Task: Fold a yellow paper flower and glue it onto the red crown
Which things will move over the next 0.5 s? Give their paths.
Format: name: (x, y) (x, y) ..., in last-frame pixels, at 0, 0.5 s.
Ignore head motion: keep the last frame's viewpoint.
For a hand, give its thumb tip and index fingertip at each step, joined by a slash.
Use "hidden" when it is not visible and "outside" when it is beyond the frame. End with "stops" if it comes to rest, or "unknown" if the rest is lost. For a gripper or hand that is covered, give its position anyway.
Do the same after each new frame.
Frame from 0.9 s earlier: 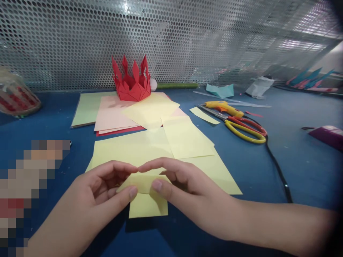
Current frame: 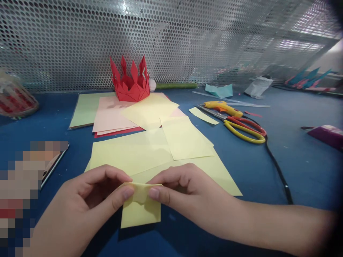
left hand: (136, 182)/(130, 187) (133, 188)/(124, 209)
right hand: (138, 196)/(137, 204) (139, 197)/(143, 200)

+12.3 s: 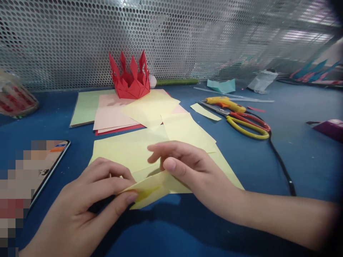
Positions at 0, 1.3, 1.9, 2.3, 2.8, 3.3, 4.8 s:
small folded yellow paper: (149, 188) (145, 177) (151, 172) (154, 178) stops
left hand: (135, 186)/(136, 201) (125, 189)/(141, 175) (135, 205)/(146, 181) (136, 210)/(150, 189) (137, 214)/(154, 187) (140, 211)/(154, 186) (138, 215)/(151, 198)
right hand: (154, 162)/(151, 156) (157, 177)/(161, 174) (163, 168)/(171, 169) (161, 170)/(163, 171) (163, 175)/(158, 179) (163, 173)/(156, 176) (163, 173)/(150, 171)

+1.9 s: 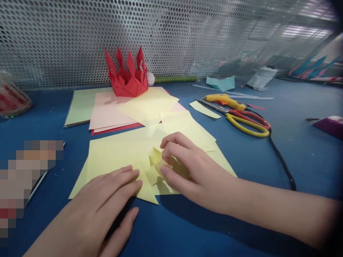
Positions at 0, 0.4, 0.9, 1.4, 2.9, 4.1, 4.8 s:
small folded yellow paper: (149, 173) (152, 179) (151, 180) (151, 179) (151, 182) (148, 184) (148, 186)
left hand: (132, 208)/(144, 182) (134, 213)/(148, 191) (134, 217)/(152, 189) (137, 214)/(152, 187) (136, 218)/(149, 200) (141, 228)/(150, 201) (144, 228)/(153, 202)
right hand: (161, 169)/(169, 170) (159, 171)/(161, 172) (162, 176)/(156, 180) (161, 174)/(155, 177) (161, 175)/(148, 173) (164, 179)/(161, 186) (165, 184)/(164, 189)

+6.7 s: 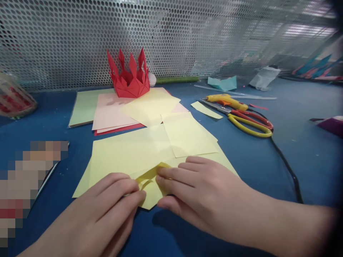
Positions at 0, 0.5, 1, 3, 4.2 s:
left hand: (128, 200)/(149, 199) (130, 216)/(146, 199) (136, 205)/(144, 181) (129, 197)/(135, 179) (127, 184)/(130, 177)
right hand: (157, 200)/(164, 191) (154, 192)/(151, 185) (155, 198)/(150, 186) (157, 192)/(144, 187) (158, 172)/(146, 164)

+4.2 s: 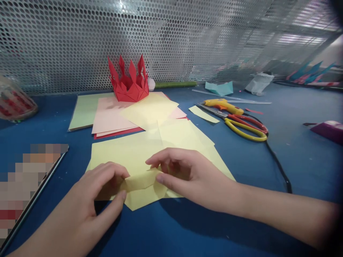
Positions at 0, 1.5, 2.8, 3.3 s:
small folded yellow paper: (143, 188) (143, 186) (145, 191) (150, 192)
left hand: (125, 188)/(128, 181) (127, 183)/(116, 198) (112, 208)/(145, 195) (118, 219)/(153, 195)
right hand: (155, 176)/(144, 168) (149, 188)/(152, 173) (165, 216)/(165, 221) (166, 207)/(170, 219)

